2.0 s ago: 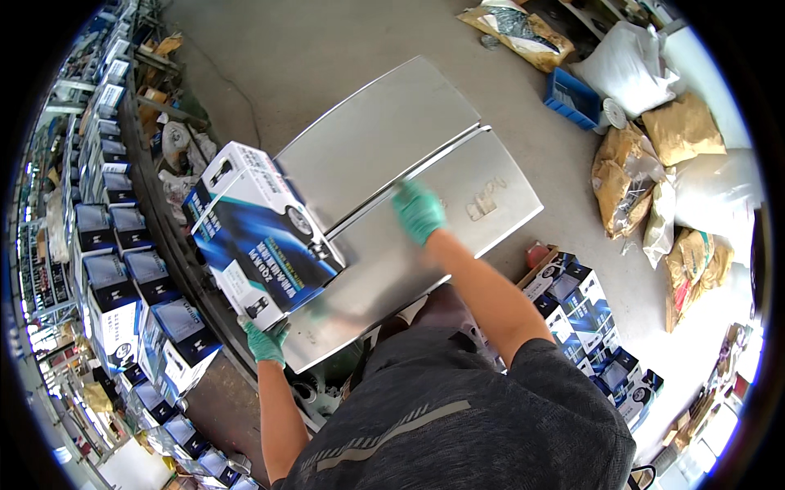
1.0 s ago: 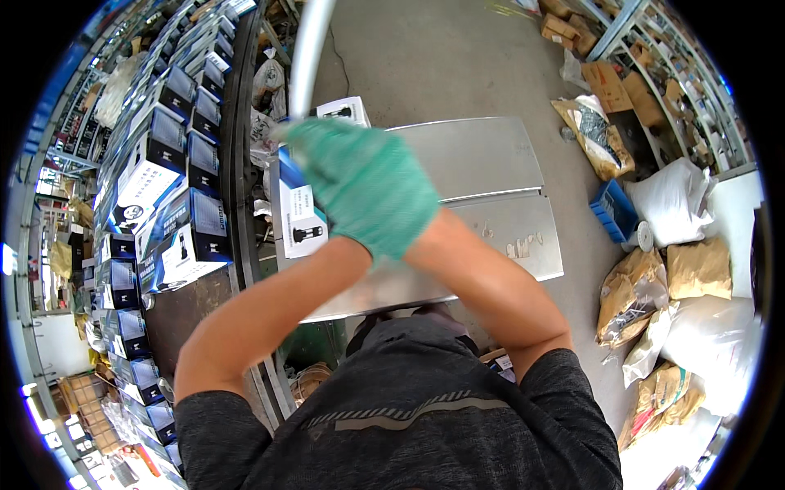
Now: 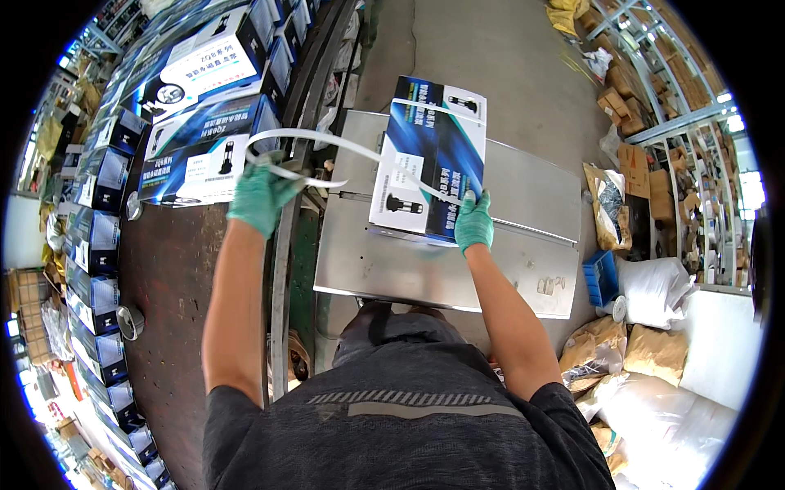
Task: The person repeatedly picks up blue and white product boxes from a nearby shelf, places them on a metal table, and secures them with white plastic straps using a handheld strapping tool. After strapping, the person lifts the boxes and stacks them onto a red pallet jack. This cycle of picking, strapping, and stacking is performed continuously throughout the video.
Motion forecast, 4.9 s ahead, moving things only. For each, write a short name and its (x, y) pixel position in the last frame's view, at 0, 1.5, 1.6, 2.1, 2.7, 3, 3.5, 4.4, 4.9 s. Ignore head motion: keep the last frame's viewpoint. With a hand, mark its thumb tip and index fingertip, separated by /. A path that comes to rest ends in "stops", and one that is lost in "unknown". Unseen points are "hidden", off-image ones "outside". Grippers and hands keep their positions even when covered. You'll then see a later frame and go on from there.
blue and white product box: (429, 162) (435, 164) (433, 163) (428, 159) (421, 165) (463, 219) (422, 266) (430, 415) outside
white plastic strap: (337, 142) (429, 204) (427, 204) (418, 205) (407, 212) (401, 235) (430, 266) (430, 398) outside
left hand: (264, 156)/(279, 156) (372, 198)/(374, 185) (382, 193)/(374, 179) (382, 193)/(362, 180) (366, 193)/(349, 186) (390, 178)/(391, 170) (428, 155)/(424, 176) (459, 360)/(461, 354) (491, 484)/(475, 484)
right hand: (469, 192)/(487, 192) (474, 199)/(487, 199) (472, 199)/(484, 198) (460, 174)/(481, 158) (449, 108)/(465, 105) (529, 225)/(536, 231) (458, 319)/(438, 303) (452, 461)/(434, 443) outside

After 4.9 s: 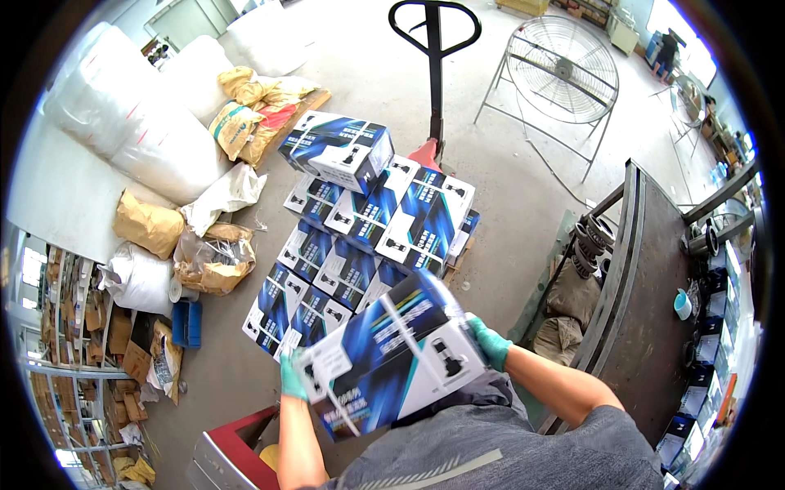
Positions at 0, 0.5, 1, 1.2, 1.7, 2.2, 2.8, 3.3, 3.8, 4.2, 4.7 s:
blue and white product box: (390, 355) (443, 211) (430, 198) (429, 203) (426, 203) (424, 182) (426, 183) (429, 182) (429, 182) (429, 182) hidden
steel-topped red strapping machine: (235, 456) (235, 456) (235, 456) (235, 456) (235, 456) (235, 456) (235, 456) (235, 456) (235, 456) (235, 456) outside
white plastic strap: (411, 343) (474, 248) (460, 233) (455, 234) (460, 234) (470, 232) (478, 225) (480, 190) hidden hidden hidden
left hand: (283, 346)/(307, 346) (387, 147)/(395, 162) (360, 207)/(353, 168) (357, 213)/(355, 172) (361, 219)/(354, 174) (354, 202)/(363, 171) (356, 199)/(366, 170) (419, 343)/(406, 337) (450, 475)/(444, 474) outside outside
right hand: (466, 313)/(446, 330) (493, 244)/(478, 241) (483, 228)/(465, 226) (481, 230)/(464, 228) (475, 231)/(462, 234) (400, 153)/(400, 153) (401, 155)/(402, 150) (546, 204)/(551, 217) (430, 281)/(430, 279) (334, 371)/(334, 366) (217, 421)/(204, 406)

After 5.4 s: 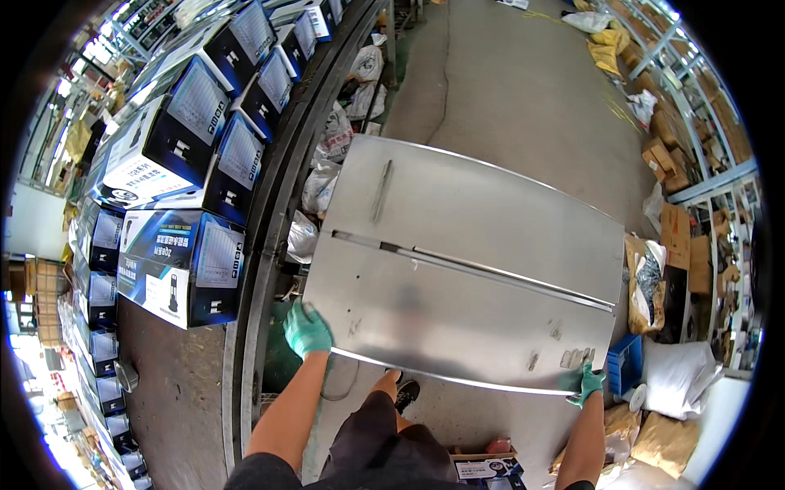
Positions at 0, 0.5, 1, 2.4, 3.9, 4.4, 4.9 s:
blue and white product box: (162, 137) (162, 137) (162, 137) (155, 153) (437, 190) (469, 202) (465, 182)
steel-topped red strapping machine: (466, 263) (477, 205) (480, 187) (492, 196) stops
left hand: (307, 305)/(297, 299) (346, 216)/(339, 199) (353, 187)/(347, 172) (96, 189)/(102, 198) (397, 73)/(409, 84) (428, 199)/(408, 178) (424, 180)/(400, 150)
right hand: (589, 360)/(598, 371) (605, 301)/(615, 320) (604, 273)/(614, 292) (177, 85)/(195, 64) (505, 249)/(478, 251) (518, 186)/(508, 183) (505, 169)/(496, 177)

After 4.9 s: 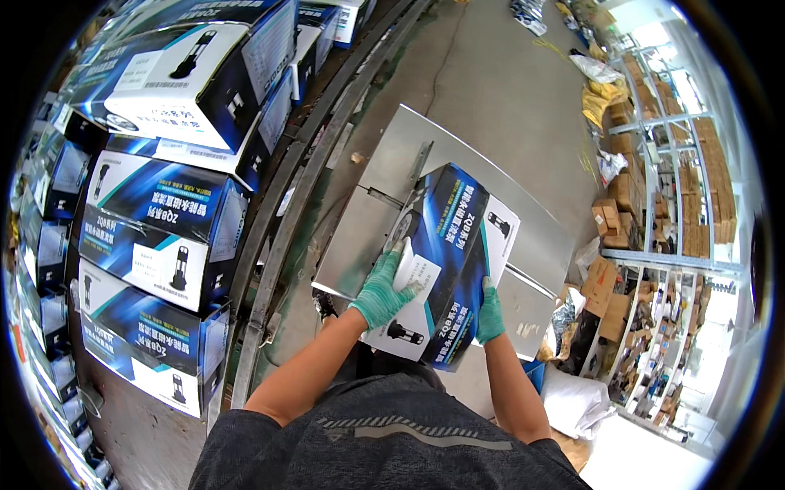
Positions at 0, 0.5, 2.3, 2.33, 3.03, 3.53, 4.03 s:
blue and white product box: (442, 267) (416, 260) (471, 318) (471, 318) (422, 263) (431, 266) (435, 272)
white plastic strap: (534, 283) (534, 283) (599, 14) outside (375, 133) (402, 123) (408, 158)
left hand: (416, 286)/(399, 241) (395, 277)/(373, 239) (516, 256)/(519, 244) (500, 238)/(504, 224) (196, 27)/(217, 3) (338, 149)/(355, 153) (368, 183)/(374, 181)
right hand: (483, 280)/(470, 272) (465, 270)/(471, 265) (590, 230)/(594, 215) (582, 232)/(585, 218) (493, 225)/(508, 228) (497, 229)/(513, 233) (499, 234)/(516, 236)

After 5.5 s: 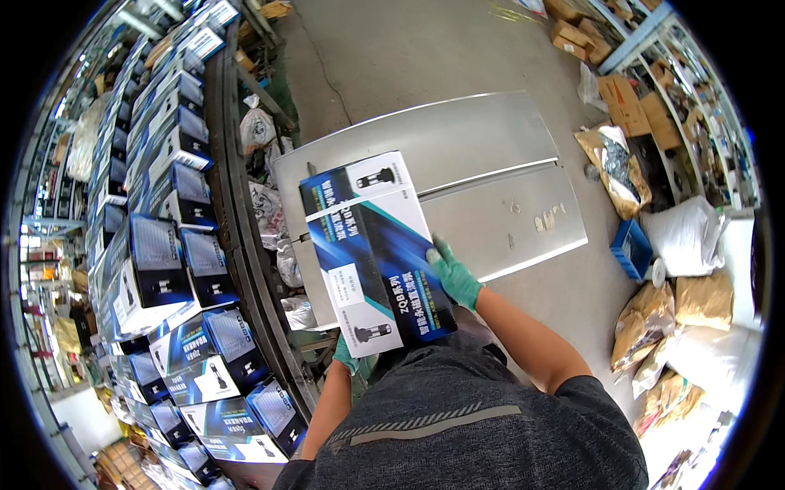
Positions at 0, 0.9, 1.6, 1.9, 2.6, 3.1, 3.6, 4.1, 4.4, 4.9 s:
blue and white product box: (378, 254) (356, 175) (342, 177) (346, 172) (379, 176) (355, 169) (352, 167) (358, 165) stops
white plastic strap: (358, 201) (351, 111) (333, 117) (331, 114) (364, 116) (333, 112) (326, 114) (334, 112) stops
white plastic strap: (491, 175) (491, 175) (471, 188) (468, 190) (443, 2) (322, 202) (255, 200) (312, 199) (328, 198) (365, 201)
left hand: (348, 312)/(361, 305) (301, 247)/(325, 249) (290, 243)/(299, 254) (291, 239)/(299, 251) (429, 223)/(441, 211) (215, 246)/(216, 228) (161, 256)/(159, 244) (267, 242)/(274, 235) (285, 234)/(291, 228) (308, 228)/(307, 217)
right hand: (429, 252)/(437, 234) (397, 222)/(400, 202) (548, 166)/(555, 161) (550, 161)/(549, 166) (461, 107)/(458, 78) (406, 154)/(417, 136) (387, 173)/(421, 154) (398, 174)/(429, 157) stops

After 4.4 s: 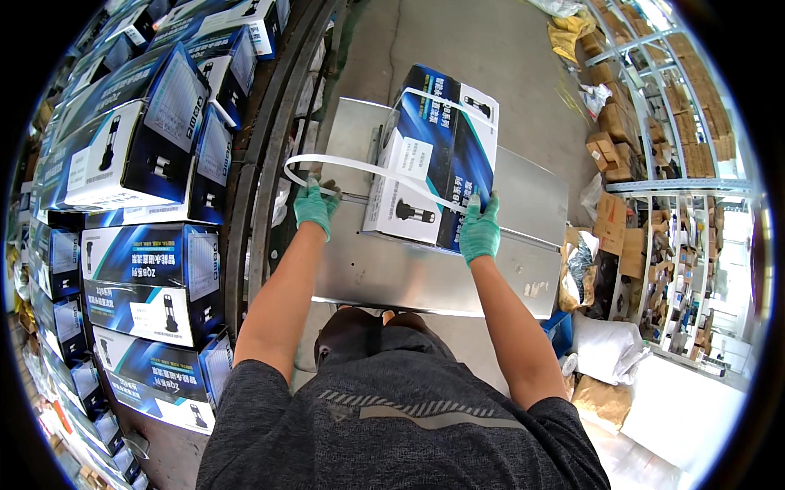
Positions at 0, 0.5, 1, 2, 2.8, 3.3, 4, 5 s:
blue and white product box: (434, 159) (435, 159) (438, 160) (417, 162) (420, 264) (437, 287) (493, 396) (476, 468)
white plastic strap: (449, 104) (449, 104) (450, 104) (432, 102) (385, 236) (458, 300) (529, 366) (499, 457)
white plastic strap: (362, 165) (398, 189) (432, 204) (424, 212) (446, 278) (458, 291) (496, 408) (471, 485)
left hand: (310, 177)/(316, 174) (339, 186)/(342, 173) (395, 187)/(381, 162) (367, 187)/(351, 172) (399, 163)/(397, 161) (468, 239)/(452, 246) (570, 332)/(552, 325) (526, 451)/(507, 451)
right hand: (474, 197)/(495, 196) (474, 197)/(493, 196) (470, 198)/(490, 198) (455, 101)/(467, 90) (485, 313)/(464, 307) (476, 352)/(455, 336) (483, 453)/(479, 434) outside/(444, 488)

